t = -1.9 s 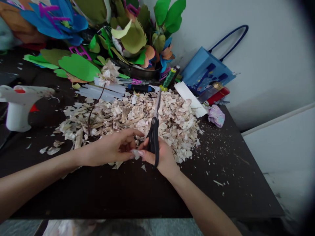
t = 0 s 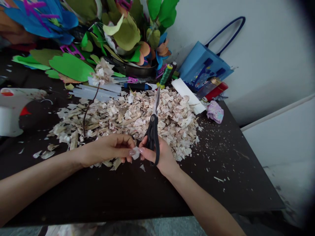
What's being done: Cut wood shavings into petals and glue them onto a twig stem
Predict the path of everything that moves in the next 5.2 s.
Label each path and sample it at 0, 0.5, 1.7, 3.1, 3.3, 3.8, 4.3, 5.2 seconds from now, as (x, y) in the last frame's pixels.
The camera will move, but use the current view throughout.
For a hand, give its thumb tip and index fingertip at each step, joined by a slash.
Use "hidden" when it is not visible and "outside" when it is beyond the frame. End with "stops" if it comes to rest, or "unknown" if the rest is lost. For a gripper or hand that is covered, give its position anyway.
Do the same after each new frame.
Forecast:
black-handled scissors: (154, 127) (157, 127) (137, 143) (136, 145) (135, 145) (135, 145) (134, 148) (133, 150)
small pale wood shaving petal: (135, 153) (136, 150) (117, 117) (115, 113) (114, 112) (110, 112) (103, 114) (101, 119)
left hand: (136, 152)/(133, 154) (137, 139)/(135, 149) (119, 115)/(118, 118) (117, 112)/(113, 114) (116, 111)/(112, 115) (113, 111)/(111, 114) (107, 114)/(104, 114) (105, 120)/(102, 120)
right hand: (137, 149)/(144, 144) (138, 148)/(145, 142) (138, 159)/(136, 162) (131, 161)/(136, 165) (131, 160)/(136, 164) (129, 161)/(137, 166) (130, 166)/(136, 170) (136, 168)/(136, 172)

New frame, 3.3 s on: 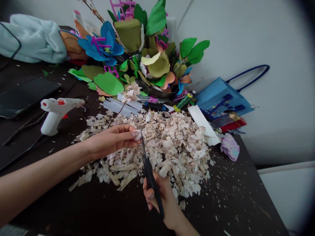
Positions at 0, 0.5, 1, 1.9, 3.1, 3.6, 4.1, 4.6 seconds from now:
black-handled scissors: (149, 170) (148, 171) (147, 174) (146, 175) (147, 178) (152, 171) (153, 167) (173, 159)
small pale wood shaving petal: (137, 134) (135, 135) (129, 136) (127, 140) (122, 143) (133, 135) (135, 134) (148, 159)
left hand: (140, 134)/(135, 136) (139, 135)/(135, 136) (134, 138)/(130, 136) (130, 142)/(127, 141) (127, 145)/(122, 144) (135, 134)/(131, 134) (137, 134)/(133, 134) (150, 158)/(145, 157)
right hand: (145, 190)/(145, 191) (142, 190)/(145, 194) (143, 197)/(144, 199) (149, 202)/(143, 200) (146, 200)/(150, 202) (156, 194)/(145, 192) (155, 187)/(146, 188) (153, 181)/(157, 172)

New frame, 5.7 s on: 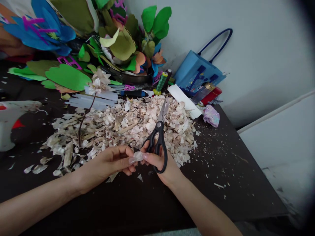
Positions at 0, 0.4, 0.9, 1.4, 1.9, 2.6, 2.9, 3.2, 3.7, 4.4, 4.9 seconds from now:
black-handled scissors: (159, 134) (161, 133) (159, 134) (160, 133) (158, 134) (158, 135) (157, 136) (146, 141) (137, 154) stops
small pale wood shaving petal: (138, 156) (138, 153) (138, 157) (138, 154) (138, 158) (137, 155) (135, 154) (125, 141) (112, 126) (110, 126) (109, 125)
left hand: (139, 159)/(135, 163) (137, 158)/(134, 161) (138, 161)/(135, 162) (137, 158)/(134, 161) (137, 161)/(135, 165) (137, 154)/(136, 159) (136, 155)/(134, 159) (125, 142)/(124, 144) (111, 127)/(109, 129) (109, 126)/(111, 128) (109, 126)/(111, 128)
right hand: (142, 157)/(145, 149) (142, 154)/(145, 148) (142, 156)/(145, 148) (143, 151)/(146, 148) (141, 156)/(143, 150) (141, 157)/(144, 150) (139, 157)/(143, 152) (144, 156)/(141, 162) (138, 170)/(139, 176) (135, 170)/(139, 174) (134, 170)/(139, 175)

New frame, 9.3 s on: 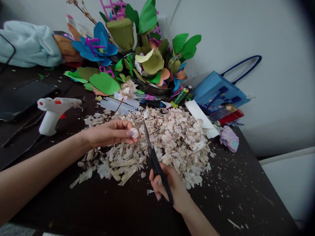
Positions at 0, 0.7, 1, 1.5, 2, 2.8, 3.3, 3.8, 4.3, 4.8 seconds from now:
black-handled scissors: (154, 160) (178, 147) (175, 149) (171, 149) (174, 148) (169, 148) (172, 148) (154, 162) (151, 166) (151, 166)
small pale wood shaving petal: (134, 133) (150, 158) (153, 171) (151, 173) (152, 168) (149, 173) (149, 172) (137, 139) (132, 134) (131, 134)
left hand: (134, 134)/(132, 135) (149, 158)/(147, 161) (153, 170)/(149, 173) (153, 171)/(149, 175) (153, 174)/(150, 172) (151, 172)/(147, 173) (154, 177)/(147, 174) (142, 140)/(136, 142) (139, 135)/(132, 137) (137, 137)/(131, 136)
right hand: (153, 178)/(153, 181) (158, 163)/(163, 159) (155, 167)/(160, 161) (154, 168)/(157, 163) (156, 166)/(159, 161) (150, 173)/(157, 166) (153, 167)/(158, 163) (151, 181)/(150, 181) (146, 185)/(152, 184) (147, 184)/(154, 186)

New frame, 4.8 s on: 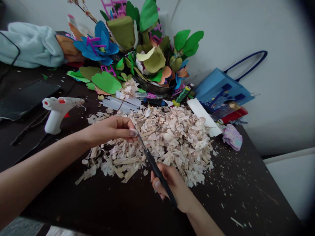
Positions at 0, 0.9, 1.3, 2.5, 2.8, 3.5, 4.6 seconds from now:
black-handled scissors: (153, 164) (154, 162) (153, 166) (151, 165) (152, 165) (156, 153) (155, 145)
small pale wood shaving petal: (134, 132) (133, 132) (131, 134) (129, 134) (129, 134) (125, 113) (140, 124)
left hand: (139, 136)/(133, 135) (137, 135)/(134, 134) (135, 138)/(133, 137) (131, 139)/(132, 137) (131, 139)/(131, 136) (127, 111)/(125, 114) (139, 126)/(136, 126)
right hand: (149, 181)/(157, 183) (151, 181)/(156, 181) (152, 182)/(156, 184) (148, 183)/(155, 186) (148, 182)/(156, 186) (156, 165)/(164, 166) (147, 129)/(143, 131)

